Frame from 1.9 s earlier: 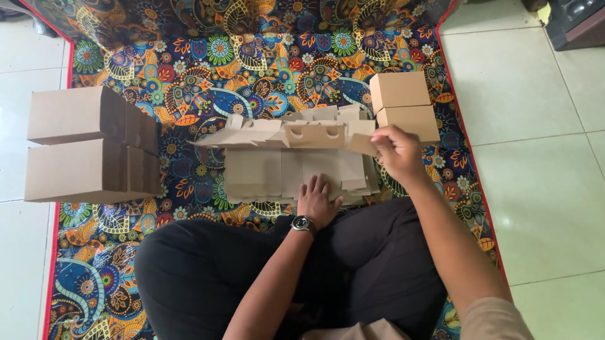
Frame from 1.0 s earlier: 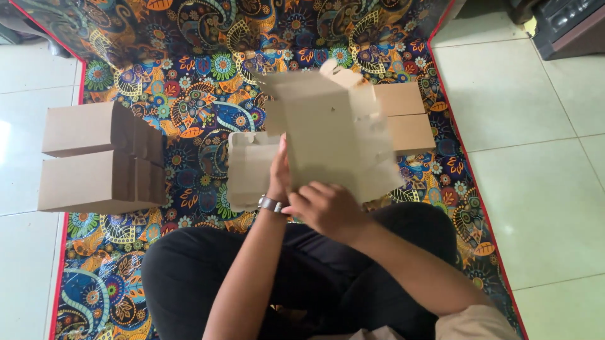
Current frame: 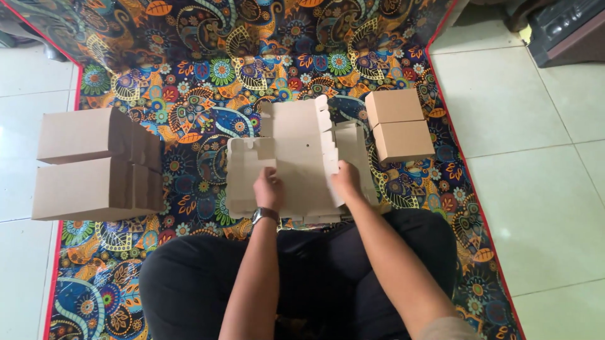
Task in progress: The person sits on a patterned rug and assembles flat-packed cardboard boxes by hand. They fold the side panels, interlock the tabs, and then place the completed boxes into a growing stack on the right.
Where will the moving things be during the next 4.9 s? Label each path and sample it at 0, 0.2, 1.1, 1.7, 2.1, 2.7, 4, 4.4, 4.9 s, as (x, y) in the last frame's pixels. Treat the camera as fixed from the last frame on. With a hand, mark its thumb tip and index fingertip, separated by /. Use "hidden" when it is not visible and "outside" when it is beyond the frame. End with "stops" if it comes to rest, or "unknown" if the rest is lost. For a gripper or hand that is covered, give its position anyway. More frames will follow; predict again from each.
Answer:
die-cut brown cardboard box blank: (301, 159) (296, 156) (296, 160) (294, 161) (296, 158) (296, 158) (299, 173) stops
left hand: (276, 180)/(275, 171) (289, 190)/(291, 179) (263, 177)/(264, 192) (282, 196)/(285, 184) (285, 196)/(287, 178) (287, 208)/(287, 176) (293, 166)/(283, 175) (281, 164)/(272, 162) (281, 181)/(268, 180)
right hand: (338, 175)/(336, 172) (323, 187)/(320, 174) (334, 198)/(319, 170) (321, 209)/(312, 177) (325, 199)/(313, 176) (325, 208)/(314, 177) (313, 174)/(314, 174) (310, 167)/(322, 159) (321, 175)/(322, 181)

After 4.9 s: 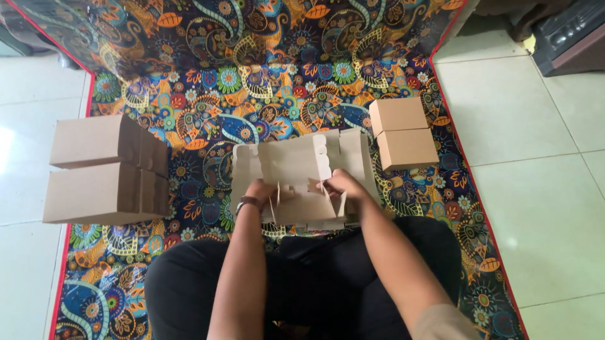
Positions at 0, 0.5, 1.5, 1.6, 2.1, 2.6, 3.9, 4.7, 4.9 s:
die-cut brown cardboard box blank: (299, 183) (302, 194) (304, 198) (305, 200) (306, 192) (308, 191) (305, 171) (302, 176) (298, 178)
left hand: (283, 189)/(270, 188) (286, 185)/(282, 171) (276, 163)/(267, 165) (273, 160)/(269, 162) (284, 149)/(284, 152) (283, 147)/(280, 146) (313, 210)/(301, 193) (292, 211)/(283, 203) (290, 203)/(279, 202)
right hand: (323, 184)/(324, 190) (312, 177)/(310, 167) (320, 162)/(324, 157) (330, 151)/(336, 150) (325, 143)/(321, 148) (326, 136)/(323, 145) (317, 238)/(317, 212) (324, 208)/(320, 206) (320, 207)/(325, 196)

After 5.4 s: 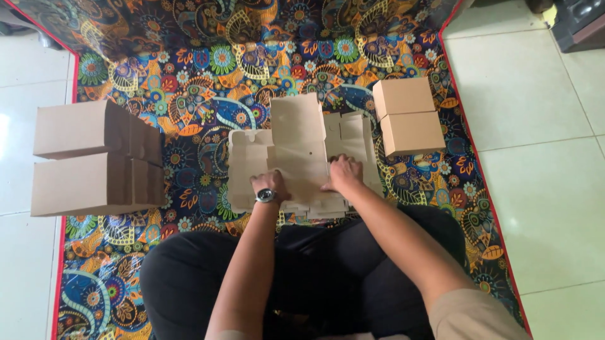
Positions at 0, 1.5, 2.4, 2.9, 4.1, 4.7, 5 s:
die-cut brown cardboard box blank: (301, 159) (303, 157) (302, 157) (300, 157) (306, 172) (301, 177) (302, 177)
left hand: (292, 199)/(277, 180) (301, 198)/(298, 172) (294, 181)/(301, 167) (297, 179)/(303, 166) (298, 174)/(299, 177) (280, 163)/(282, 177) (288, 189)/(280, 179)
right hand: (324, 189)/(337, 165) (324, 197)/(306, 175) (312, 200)/(317, 188) (308, 190)/(312, 187) (321, 199)/(325, 205) (319, 184)/(328, 186) (309, 183)/(322, 174)

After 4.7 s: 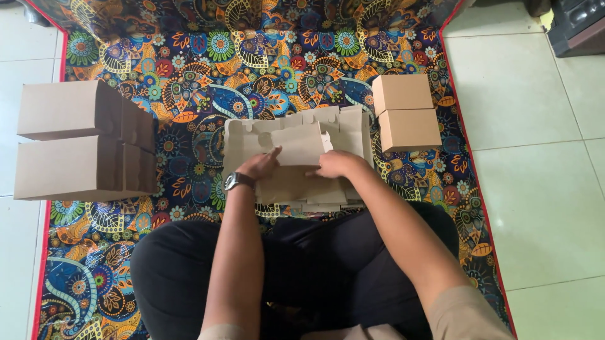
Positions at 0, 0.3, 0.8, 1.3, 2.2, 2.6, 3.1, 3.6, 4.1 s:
die-cut brown cardboard box blank: (298, 166) (298, 166) (297, 164) (297, 166) (297, 164) (298, 163) (303, 173) stops
left hand: (276, 150)/(277, 165) (283, 178)/(275, 167) (281, 172)/(271, 170) (320, 187)/(309, 154) (316, 189)/(310, 146) (309, 185)/(310, 181) (318, 219)/(327, 198) (314, 227)/(322, 198) (317, 229)/(324, 199)
right hand: (315, 173)/(325, 176) (305, 172)/(319, 164) (312, 165)/(319, 158) (314, 167)/(321, 149) (320, 161)/(321, 153) (326, 172)/(324, 169) (313, 141)/(309, 122) (311, 139)/(313, 142) (314, 145)/(315, 140)

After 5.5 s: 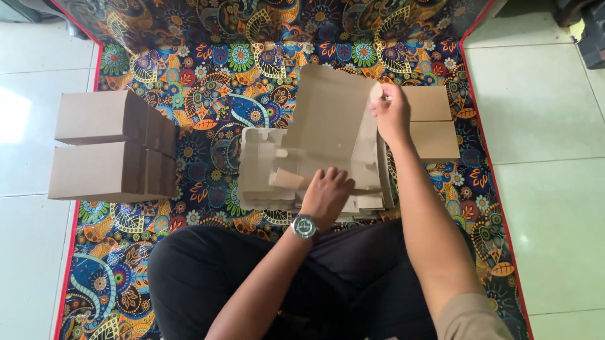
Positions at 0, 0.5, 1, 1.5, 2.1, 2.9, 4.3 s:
die-cut brown cardboard box blank: (329, 137) (325, 146) (327, 146) (329, 148) (326, 147) (325, 147) (298, 146)
left hand: (340, 192)/(348, 186) (309, 185)/(312, 184) (290, 170)/(285, 169) (311, 176)/(304, 169) (306, 173)/(300, 167) (303, 176)/(298, 169) (278, 172)/(270, 147)
right hand: (381, 98)/(383, 86) (316, 165)/(311, 163) (311, 189)/(303, 190) (315, 176)/(318, 176) (317, 171)/(316, 173) (310, 176)/(311, 175) (348, 159)/(352, 155)

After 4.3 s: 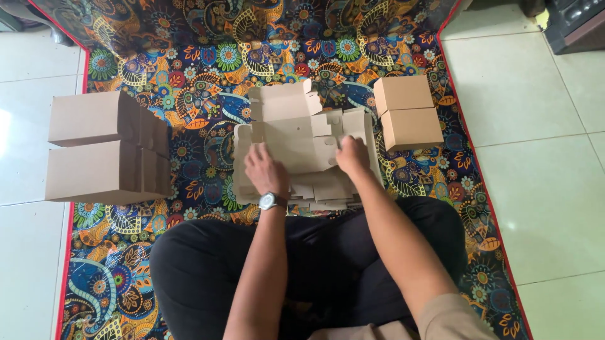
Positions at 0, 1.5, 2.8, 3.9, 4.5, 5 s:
die-cut brown cardboard box blank: (290, 140) (276, 135) (278, 137) (289, 137) (348, 135) (337, 132)
left hand: (272, 166)/(264, 142) (300, 158)/(303, 165) (301, 164)/(304, 160) (284, 142)/(262, 143) (332, 164)/(325, 140) (306, 143)/(306, 151)
right hand: (338, 150)/(342, 147) (307, 158)/(312, 163) (309, 163)/(309, 163) (334, 152)/(329, 149) (343, 117)/(346, 120) (314, 141)/(314, 142)

